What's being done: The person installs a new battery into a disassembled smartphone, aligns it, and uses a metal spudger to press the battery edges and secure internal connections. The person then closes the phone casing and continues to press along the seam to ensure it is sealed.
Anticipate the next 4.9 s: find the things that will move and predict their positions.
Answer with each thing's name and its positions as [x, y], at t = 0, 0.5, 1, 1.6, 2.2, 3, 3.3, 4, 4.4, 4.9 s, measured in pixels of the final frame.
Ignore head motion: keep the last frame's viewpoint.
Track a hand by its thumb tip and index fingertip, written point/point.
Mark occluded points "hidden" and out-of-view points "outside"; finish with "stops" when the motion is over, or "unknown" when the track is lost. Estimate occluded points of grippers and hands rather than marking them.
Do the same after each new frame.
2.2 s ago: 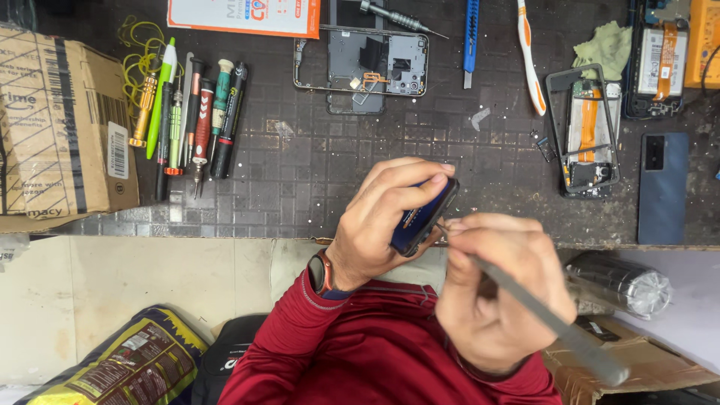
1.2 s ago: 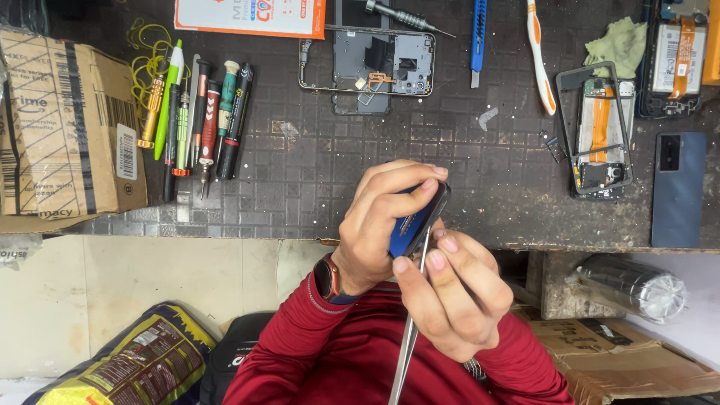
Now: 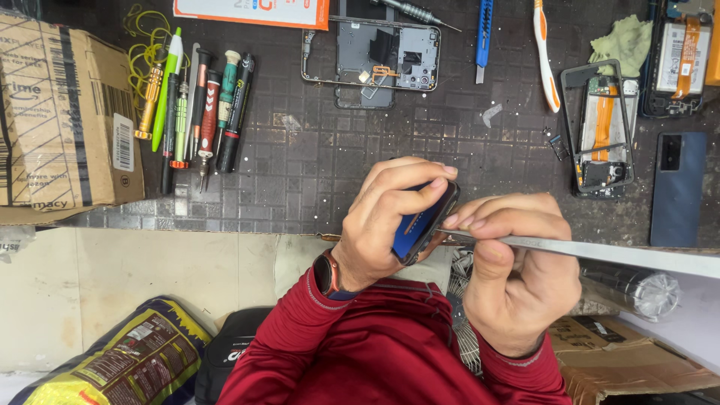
long metal tweezers: [574, 249] [559, 280] [449, 318] [429, 323] [562, 295] [573, 233] [574, 247] [447, 318] [430, 322] [563, 301]
left hand: [455, 221]/[436, 186] [459, 222]/[441, 188] [455, 210]/[434, 177] [443, 208]/[434, 182] [447, 208]/[443, 186] [461, 227]/[444, 189] [462, 226]/[444, 189] [453, 210]/[435, 177] [450, 209]/[433, 177] [456, 223]/[438, 185]
right hand: [481, 240]/[485, 219] [455, 226]/[461, 221] [432, 227]/[433, 232] [420, 241]/[421, 243] [487, 268]/[483, 225] [492, 238]/[486, 227] [474, 228]/[474, 229] [430, 224]/[428, 232] [414, 257]/[419, 257] [496, 279]/[492, 238]

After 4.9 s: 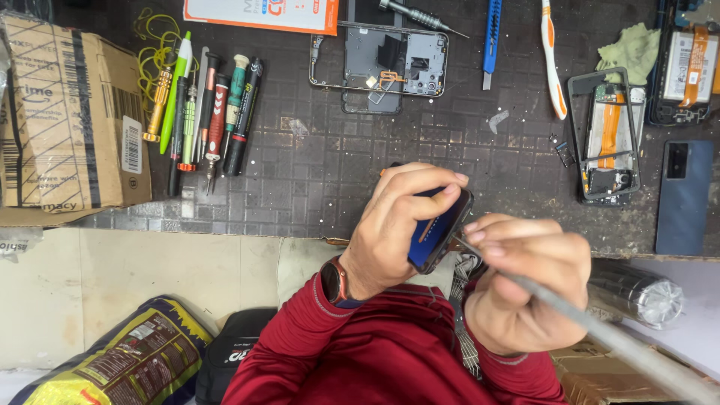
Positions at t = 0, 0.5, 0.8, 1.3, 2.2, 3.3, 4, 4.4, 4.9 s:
smartphone with blue screen: [438, 228] [436, 233] [435, 232] [434, 227] [426, 222] [425, 227] [422, 220] [422, 224] [424, 226]
long metal tweezers: [574, 313] [585, 250] [580, 249] [580, 289] [420, 323] [557, 285] [424, 325] [433, 321] [586, 259]
left hand: [464, 231]/[448, 193] [465, 233]/[448, 197] [466, 237]/[448, 195] [464, 229]/[445, 189] [457, 213]/[438, 184] [455, 223]/[434, 187] [441, 209]/[431, 183] stops
right hand: [506, 289]/[502, 247] [512, 250]/[513, 239] [494, 246]/[501, 233] [467, 229]/[481, 227] [414, 255]/[415, 265] [468, 250]/[472, 231] [411, 238]/[415, 246] [424, 244]/[425, 259] [536, 247]/[557, 237]

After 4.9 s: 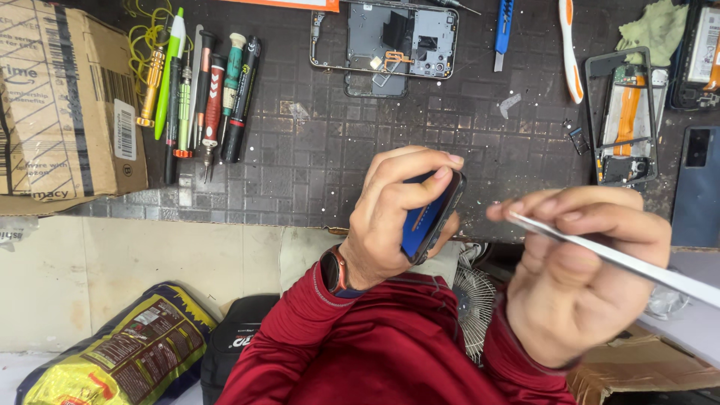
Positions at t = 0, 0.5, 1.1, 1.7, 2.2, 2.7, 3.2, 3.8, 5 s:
long metal tweezers: [611, 255] [584, 269] [592, 262] [454, 330] [446, 328] [595, 307] [586, 308] [448, 323] [598, 282]
left hand: [453, 198]/[441, 173] [463, 215]/[448, 177] [467, 218]/[451, 179] [462, 201]/[445, 174] [460, 209]/[442, 175] [448, 195]/[438, 171] [454, 202]/[439, 172] [457, 197]/[435, 166] [442, 188]/[433, 165]
right hand: [556, 242]/[577, 231] [496, 249]/[520, 233] [479, 226]/[493, 218] [436, 234]/[444, 245] [438, 237]/[445, 250] [506, 274]/[531, 246] [480, 243]/[508, 233] [425, 232]/[443, 235] [512, 240]/[536, 225]

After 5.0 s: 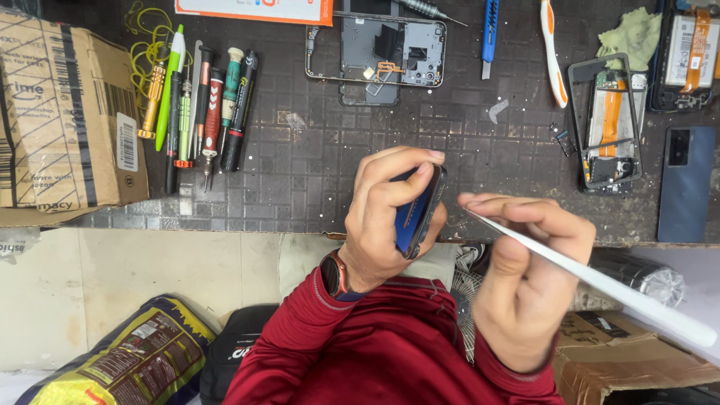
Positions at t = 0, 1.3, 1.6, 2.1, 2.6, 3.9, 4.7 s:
long metal tweezers: [583, 272] [561, 238] [445, 323] [427, 319] [584, 290] [554, 256] [437, 305]
left hand: [435, 190]/[425, 167] [444, 201]/[431, 171] [445, 195]/[423, 166] [444, 197]/[425, 170] [433, 192]/[422, 170] [445, 194]/[422, 162] [434, 191]/[421, 169]
right hand: [501, 236]/[524, 221] [451, 213]/[461, 209] [421, 236]/[427, 240] [424, 241]/[421, 245] [513, 257]/[516, 222] [441, 205]/[448, 200] [409, 243]/[422, 235]

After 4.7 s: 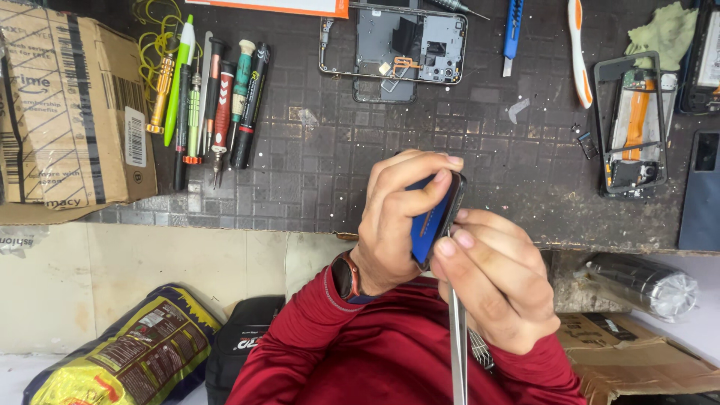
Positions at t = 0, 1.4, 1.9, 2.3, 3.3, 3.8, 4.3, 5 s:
long metal tweezers: [457, 320] [590, 318] [456, 332] [459, 327] [573, 323] [571, 319] [467, 331] [528, 332]
left hand: [456, 199]/[444, 176] [472, 209]/[452, 182] [465, 203]/[442, 181] [463, 204]/[443, 181] [459, 207]/[446, 185] [459, 207]/[449, 185] [468, 206]/[448, 185] [472, 205]/[450, 186]
right hand: [427, 252]/[443, 247] [490, 245]/[502, 239] [432, 260]/[439, 266] [436, 265]/[445, 269] [486, 255]/[500, 250] [474, 240]/[495, 237] [442, 253]/[453, 260] [489, 269]/[513, 272]

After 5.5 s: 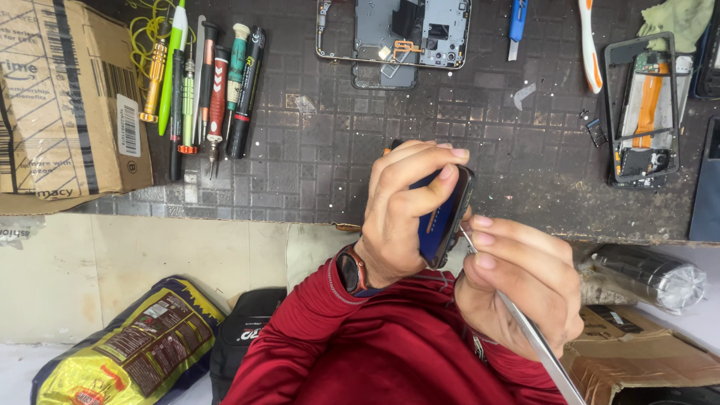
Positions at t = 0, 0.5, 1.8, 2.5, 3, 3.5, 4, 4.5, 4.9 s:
smartphone with blue screen: [444, 217] [445, 216] [450, 219] [449, 217] [434, 212] [425, 208] [445, 222] stops
long metal tweezers: [523, 322] [499, 324] [529, 321] [536, 317] [603, 226] [534, 214] [596, 245] [595, 256] [598, 255]
left hand: [474, 196]/[450, 173] [473, 194]/[450, 172] [464, 193]/[455, 174] [463, 194]/[455, 175] [455, 179]/[437, 165] [442, 175]/[426, 159] [483, 210]/[460, 177] [484, 222]/[465, 184] [487, 228]/[466, 187]
right hand: [467, 246]/[494, 255] [459, 238]/[474, 252] [468, 231]/[493, 242] [473, 243]/[503, 250] [566, 217]/[553, 201] [503, 187]/[506, 187] [555, 248]/[595, 234] [541, 250]/[597, 238] [541, 245]/[593, 234]

